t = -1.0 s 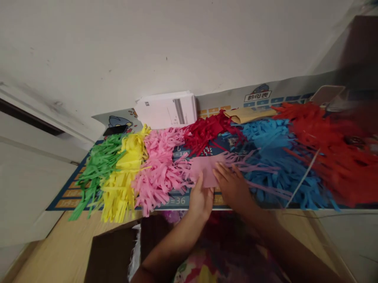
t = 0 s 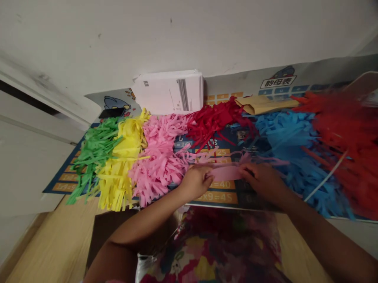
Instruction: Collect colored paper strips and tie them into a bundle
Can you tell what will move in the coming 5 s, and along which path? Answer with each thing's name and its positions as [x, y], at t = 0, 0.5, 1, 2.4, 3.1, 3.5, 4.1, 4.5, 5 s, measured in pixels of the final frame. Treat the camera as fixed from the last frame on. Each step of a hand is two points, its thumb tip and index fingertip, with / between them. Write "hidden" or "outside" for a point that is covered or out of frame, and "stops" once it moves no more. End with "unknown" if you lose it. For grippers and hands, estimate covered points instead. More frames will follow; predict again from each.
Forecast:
left hand: [213, 176]/[216, 178] [214, 165]/[209, 167] [214, 164]/[208, 166] [214, 173]/[216, 172] [212, 166]/[210, 166] [212, 168]/[213, 166] [216, 174]/[218, 169] [214, 170]/[219, 165] [208, 169]/[209, 168]
right hand: [240, 170]/[238, 172] [238, 167]/[243, 174] [238, 167]/[244, 173] [239, 171]/[234, 172] [237, 166]/[243, 172] [238, 166]/[239, 168] [231, 171]/[231, 173] [229, 169]/[230, 168] [237, 168]/[239, 171]

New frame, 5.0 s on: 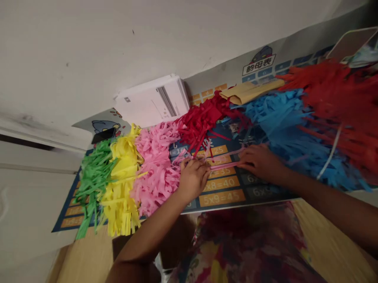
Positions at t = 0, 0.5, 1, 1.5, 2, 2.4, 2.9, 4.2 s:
pink fringed paper sheet: [223, 166] [224, 166] [224, 166] [222, 166] [222, 166] [224, 165] [221, 166] [209, 213]
left hand: [209, 171]/[210, 170] [209, 167]/[209, 168] [219, 172]/[219, 171] [219, 169]/[217, 170] [211, 169]/[210, 172] [213, 169]/[216, 168] [219, 169]/[221, 168] [196, 183]/[200, 185]
right hand: [238, 163]/[241, 165] [238, 161]/[243, 164] [231, 167]/[233, 169] [230, 164]/[231, 167] [233, 160]/[235, 162] [233, 160]/[233, 162] [224, 165]/[226, 170] [253, 134]/[248, 137]

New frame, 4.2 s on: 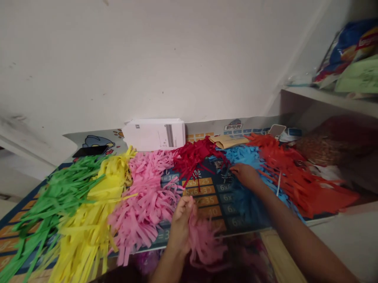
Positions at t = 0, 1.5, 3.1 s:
pink fringed paper sheet: [200, 232] [210, 226] [211, 226]
left hand: [193, 201]/[192, 206] [217, 215]/[219, 210] [213, 206]/[214, 205]
right hand: [233, 171]/[229, 173] [222, 212]/[219, 213] [277, 144]/[282, 152]

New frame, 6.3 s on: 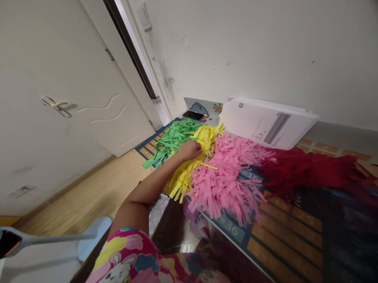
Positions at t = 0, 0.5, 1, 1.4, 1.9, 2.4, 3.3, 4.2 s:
yellow fringed paper sheet: [202, 144] [202, 146] [199, 146] [193, 156] [194, 155] [196, 157] stops
left hand: [201, 152]/[199, 152] [199, 154]/[197, 155] [197, 131]/[194, 132] [191, 151]/[191, 151] [200, 158]/[193, 153] [196, 155]/[196, 153] [197, 163]/[195, 160] [193, 159]/[190, 160]

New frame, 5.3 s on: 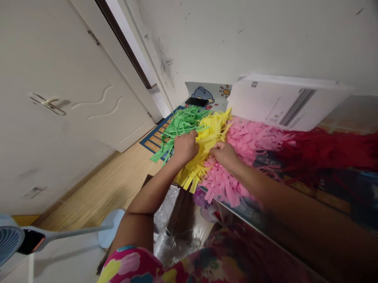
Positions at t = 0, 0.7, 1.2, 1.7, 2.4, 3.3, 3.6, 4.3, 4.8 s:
yellow fringed paper sheet: [204, 143] [205, 93] outside [327, 232] [323, 218] [323, 218] [340, 223] [326, 218] [323, 214]
left hand: [194, 144]/[197, 137] [190, 60]/[198, 63] outside [321, 240]/[335, 235] [298, 196]/[291, 199] [299, 197]/[285, 196] [318, 211]/[315, 210] [308, 211]/[305, 210] [309, 205]/[303, 207]
right hand: [211, 150]/[212, 153] [202, 154]/[199, 149] unknown

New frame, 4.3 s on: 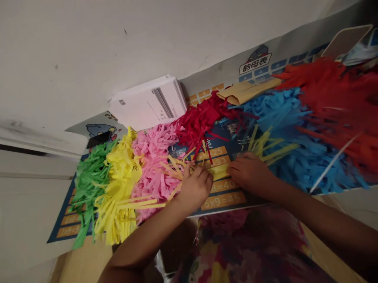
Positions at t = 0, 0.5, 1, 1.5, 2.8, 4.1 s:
left hand: [210, 177]/[210, 176] [205, 175]/[206, 177] [206, 169]/[202, 175] [206, 170]/[204, 169] [204, 174]/[202, 177] [213, 179]/[212, 178]
right hand: [230, 171]/[230, 174] [229, 164]/[234, 171] [231, 163]/[237, 168] [232, 162]/[234, 162] [229, 167]/[234, 169] [222, 173]/[224, 176]

